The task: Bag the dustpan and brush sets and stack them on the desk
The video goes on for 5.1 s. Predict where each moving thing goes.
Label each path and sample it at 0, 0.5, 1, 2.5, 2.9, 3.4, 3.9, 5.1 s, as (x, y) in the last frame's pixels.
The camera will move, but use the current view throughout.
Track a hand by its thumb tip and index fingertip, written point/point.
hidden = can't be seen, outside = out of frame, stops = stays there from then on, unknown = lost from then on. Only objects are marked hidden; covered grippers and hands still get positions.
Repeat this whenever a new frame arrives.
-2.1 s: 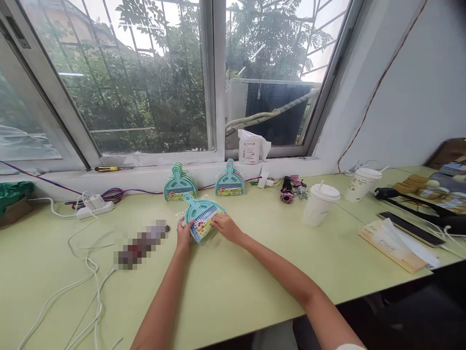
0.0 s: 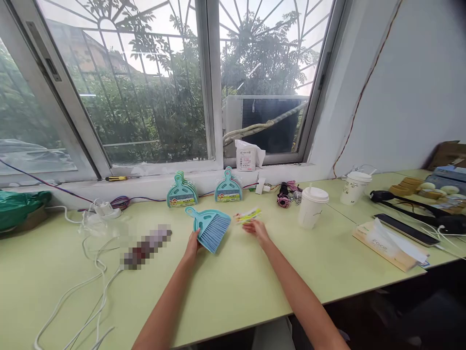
light blue dustpan: (210, 227) (223, 239) (209, 233) (243, 253) (242, 251) (241, 249) (216, 232) (208, 229)
small blue brush: (210, 227) (222, 241) (253, 228) (243, 255) (243, 254) (242, 253) (216, 233) (208, 229)
colorful label card: (248, 216) (271, 219) (271, 219) (271, 219) (271, 219) (271, 219) (271, 219) (240, 225)
left hand: (201, 227)/(205, 231) (216, 233)/(221, 232) (199, 229)/(199, 224) (218, 248)/(224, 241) (220, 248)/(224, 245) (222, 245)/(227, 242) (210, 233)/(207, 229) (206, 233)/(202, 229)
right hand: (248, 220)/(248, 224) (227, 232)/(226, 231) (253, 214)/(247, 220) (232, 249)/(234, 246) (230, 247)/(231, 245) (231, 246)/(232, 246) (253, 220)/(254, 211) (245, 221)/(244, 220)

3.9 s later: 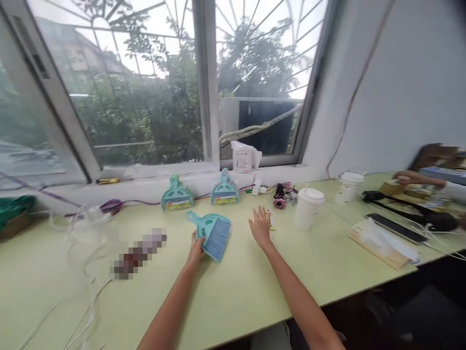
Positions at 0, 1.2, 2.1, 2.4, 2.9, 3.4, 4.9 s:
light blue dustpan: (213, 233) (205, 231) (217, 230) (217, 231) (220, 229) (220, 230) (230, 228)
small blue brush: (213, 234) (205, 230) (218, 230) (217, 230) (220, 228) (220, 229) (229, 227)
colorful label card: (270, 221) (237, 226) (224, 233) (222, 235) (226, 232) (226, 233) (235, 228)
clear plastic bag: (89, 228) (89, 228) (89, 228) (89, 228) (90, 230) (88, 226) (185, 234)
left hand: (207, 235)/(204, 230) (203, 235)/(199, 231) (222, 243)/(214, 228) (219, 243)/(214, 229) (119, 235)/(125, 229) (100, 235)/(107, 237) (191, 245)/(196, 239)
right hand: (250, 220)/(251, 212) (243, 222)/(241, 221) (228, 231)/(237, 218) (226, 234)/(226, 230) (229, 233)/(231, 228) (229, 233)/(231, 228) (239, 229)/(240, 225)

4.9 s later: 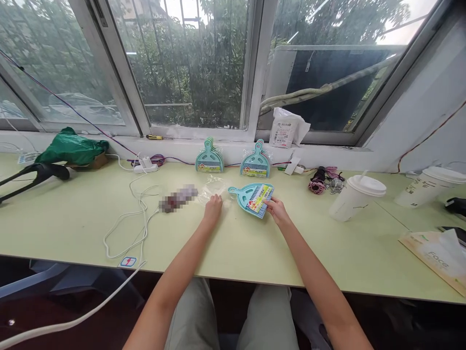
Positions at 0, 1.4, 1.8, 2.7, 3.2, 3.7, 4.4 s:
light blue dustpan: (254, 197) (249, 191) (252, 189) (233, 192) (240, 199) (243, 199) (244, 193)
small blue brush: (253, 196) (249, 190) (252, 187) (233, 190) (240, 197) (243, 198) (244, 192)
colorful label card: (260, 198) (254, 199) (255, 196) (237, 196) (241, 205) stops
clear plastic bag: (214, 191) (237, 187) (253, 188) (235, 192) (243, 199) (245, 200) (243, 195)
left hand: (216, 204)/(221, 200) (241, 200)/(246, 200) (246, 204)/(250, 201) (227, 199)/(227, 195) (231, 201)/(232, 199) (236, 210)/(237, 205) (230, 198)/(229, 193)
right hand: (263, 201)/(264, 198) (254, 200)/(255, 198) (256, 198)/(257, 197) (257, 208)/(257, 193) (254, 211)/(254, 199) (256, 203)/(258, 197) (256, 203)/(259, 193)

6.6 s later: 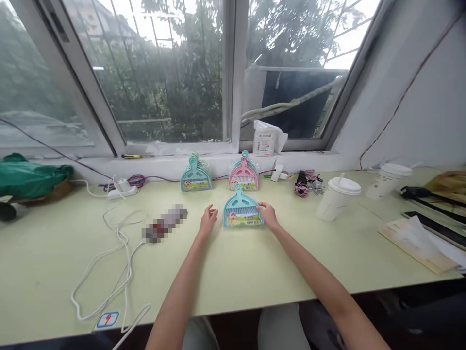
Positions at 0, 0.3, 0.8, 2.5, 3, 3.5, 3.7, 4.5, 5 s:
light blue dustpan: (242, 211) (241, 223) (230, 213) hidden (242, 234) (226, 226) (226, 228) (255, 224) (249, 218)
small blue brush: (242, 210) (241, 222) (230, 213) hidden (242, 235) (270, 230) (268, 231) (255, 226) (248, 219)
colorful label card: (243, 220) (245, 234) (237, 222) (282, 208) (286, 206) stops
clear plastic bag: (242, 213) (240, 226) (229, 216) (160, 197) stops
left hand: (216, 210)/(216, 206) (231, 217)/(230, 214) (218, 211)/(213, 206) unknown
right hand: (256, 206)/(255, 205) (254, 210)/(253, 204) (242, 219)/(240, 222) (277, 204)/(270, 206) (246, 218)/(245, 222) (266, 209)/(266, 214) (261, 220)/(263, 220) (241, 220)/(243, 219) (237, 211)/(236, 208)

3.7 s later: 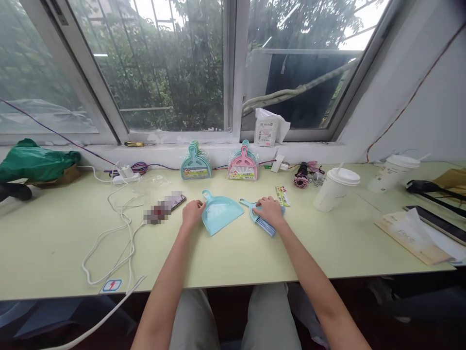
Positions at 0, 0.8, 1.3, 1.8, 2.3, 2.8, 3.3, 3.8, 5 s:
light blue dustpan: (220, 213) (247, 210) (241, 204) (217, 194) (214, 193) (215, 195) (227, 195) (228, 196) (232, 194)
small blue brush: (261, 218) (247, 212) (240, 205) (217, 194) (215, 194) (216, 196) (226, 194) (227, 195) (232, 193)
colorful label card: (282, 196) (282, 196) (282, 196) (284, 195) (239, 201) (247, 200) (234, 197) stops
left hand: (205, 203)/(204, 207) (225, 208)/(232, 205) (220, 198)/(220, 190) (210, 194)/(207, 193) (208, 195)/(204, 193) (209, 195)/(205, 193) (222, 198)/(218, 194) (225, 203)/(218, 196) (186, 183)/(182, 177)
right hand: (256, 208)/(258, 208) (237, 207)/(238, 207) (233, 199)/(233, 196) (271, 193)/(274, 188) (246, 201)/(242, 197) (247, 202)/(241, 197) (229, 204)/(224, 198) (236, 198)/(245, 190) (238, 199)/(239, 195)

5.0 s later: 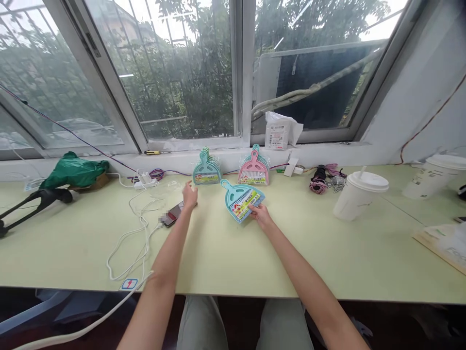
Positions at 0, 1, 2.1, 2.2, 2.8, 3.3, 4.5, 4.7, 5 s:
light blue dustpan: (242, 200) (245, 200) (253, 200) (252, 202) (240, 207) (238, 200) (245, 195) stops
small blue brush: (242, 199) (244, 199) (252, 199) (251, 202) (239, 206) (238, 199) (244, 194) stops
colorful label card: (247, 205) (249, 204) (259, 203) (257, 204) (245, 208) (243, 205) (249, 201) stops
clear plastic bag: (175, 189) (184, 203) (218, 202) (217, 201) (218, 198) (217, 187) (238, 188) stops
left hand: (197, 189)/(194, 183) (188, 193)/(190, 195) (221, 209)/(224, 208) (219, 208)/(221, 208) (216, 204)/(217, 202) (219, 197)/(204, 190) (239, 205)/(235, 200) (240, 208)/(234, 202) (229, 201)/(220, 192)
right hand: (248, 205)/(249, 201) (249, 204)/(252, 201) (261, 204)/(261, 201) (260, 205)/(259, 202) (248, 209)/(248, 206) (244, 206)/(245, 203) (248, 203)/(252, 200) stops

